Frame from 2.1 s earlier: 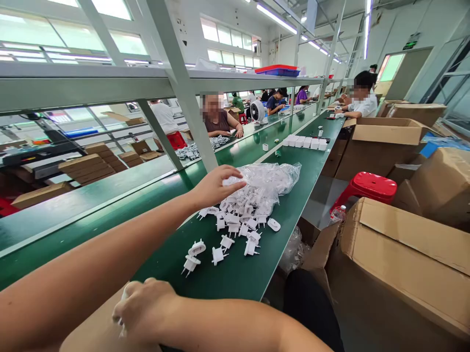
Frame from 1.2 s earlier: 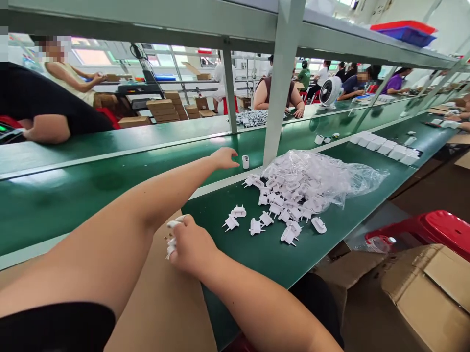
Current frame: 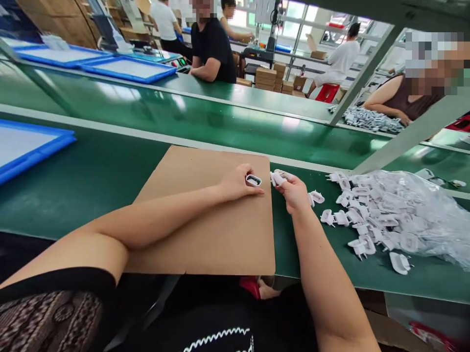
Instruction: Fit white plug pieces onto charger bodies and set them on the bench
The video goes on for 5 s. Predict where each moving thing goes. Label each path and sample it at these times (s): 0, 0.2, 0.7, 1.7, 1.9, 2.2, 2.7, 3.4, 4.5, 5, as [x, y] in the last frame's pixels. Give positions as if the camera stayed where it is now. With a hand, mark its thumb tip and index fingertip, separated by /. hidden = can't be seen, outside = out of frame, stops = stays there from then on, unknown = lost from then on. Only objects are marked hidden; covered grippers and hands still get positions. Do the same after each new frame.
white charger body: [253, 181] [251, 182] [252, 184] [250, 185] [250, 185] [248, 184] [243, 183] [242, 184] [248, 134] [245, 130]
white two-pin plug piece: [276, 178] [263, 175] [247, 172] [244, 171] [244, 171] [237, 168] [235, 176] [233, 179] [247, 128] [243, 123]
white two-pin plug piece: [311, 199] [311, 199] [311, 199] [311, 199] [311, 199] [311, 199] [311, 199] [311, 199] [290, 191] [293, 187]
left hand: [263, 194]/[253, 178] [259, 196]/[256, 183] [262, 199]/[257, 184] [258, 200]/[257, 187] [258, 201]/[258, 191] [257, 198]/[257, 192] [256, 197]/[254, 193] [256, 198]/[253, 194] [247, 140]/[240, 136] [280, 139]/[279, 124]
right hand: [272, 176]/[275, 171] [267, 177]/[269, 174] [261, 179]/[266, 177] [261, 178]/[266, 174] [262, 178]/[266, 178] [263, 180]/[268, 165] [259, 186]/[255, 180] [260, 186]/[256, 183] [295, 198]/[294, 188] [299, 196]/[297, 188]

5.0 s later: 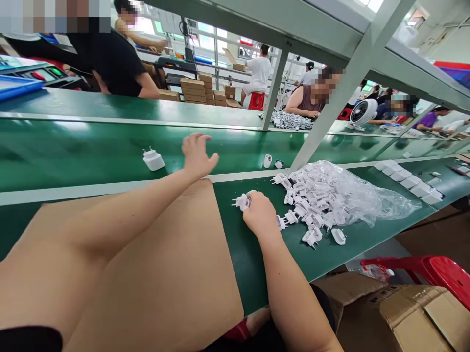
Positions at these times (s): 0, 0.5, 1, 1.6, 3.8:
white charger body: [268, 161] [268, 161] [289, 158] [244, 165] [244, 165]
left hand: [216, 155]/[210, 140] [271, 168]/[272, 159] [289, 161]/[282, 158] [287, 161]/[281, 160] [208, 141]/[200, 136]
right hand: [251, 208]/[247, 201] [240, 213]/[238, 203] [237, 217]/[238, 205] [226, 217]/[234, 202] [252, 203]/[248, 194]

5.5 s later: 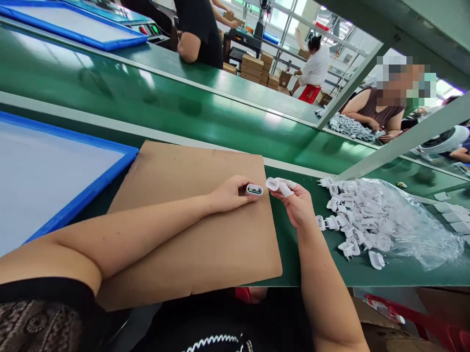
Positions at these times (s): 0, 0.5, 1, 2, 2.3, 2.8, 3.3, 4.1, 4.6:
white charger body: [253, 191] hidden hidden [250, 196] [247, 196] [246, 198] [263, 202] [272, 147] [198, 108]
white two-pin plug piece: [272, 184] [287, 195] [274, 202] [253, 195] [248, 194] [248, 196] [267, 199] [273, 140] [194, 99]
right hand: [281, 185]/[277, 181] [270, 195]/[275, 181] [264, 206]/[264, 200] [262, 196]/[256, 187] [263, 195]/[255, 188] [266, 197]/[251, 193] [259, 203]/[254, 191] [279, 200]/[284, 190] [288, 191]/[297, 181]

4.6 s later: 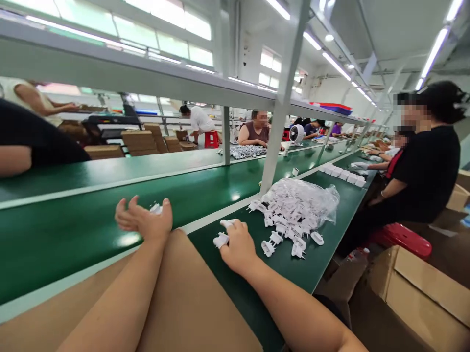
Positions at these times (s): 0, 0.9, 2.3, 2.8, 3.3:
white two-pin plug piece: [221, 240] [222, 239] [222, 239] [222, 239] [208, 248]
left hand: [169, 201]/[138, 197] [163, 201]/[152, 192] [170, 204]/[161, 194] [165, 204]/[157, 194] [166, 204]/[161, 195]
right hand: [218, 241]/[222, 224] [242, 189]/[251, 184] unknown

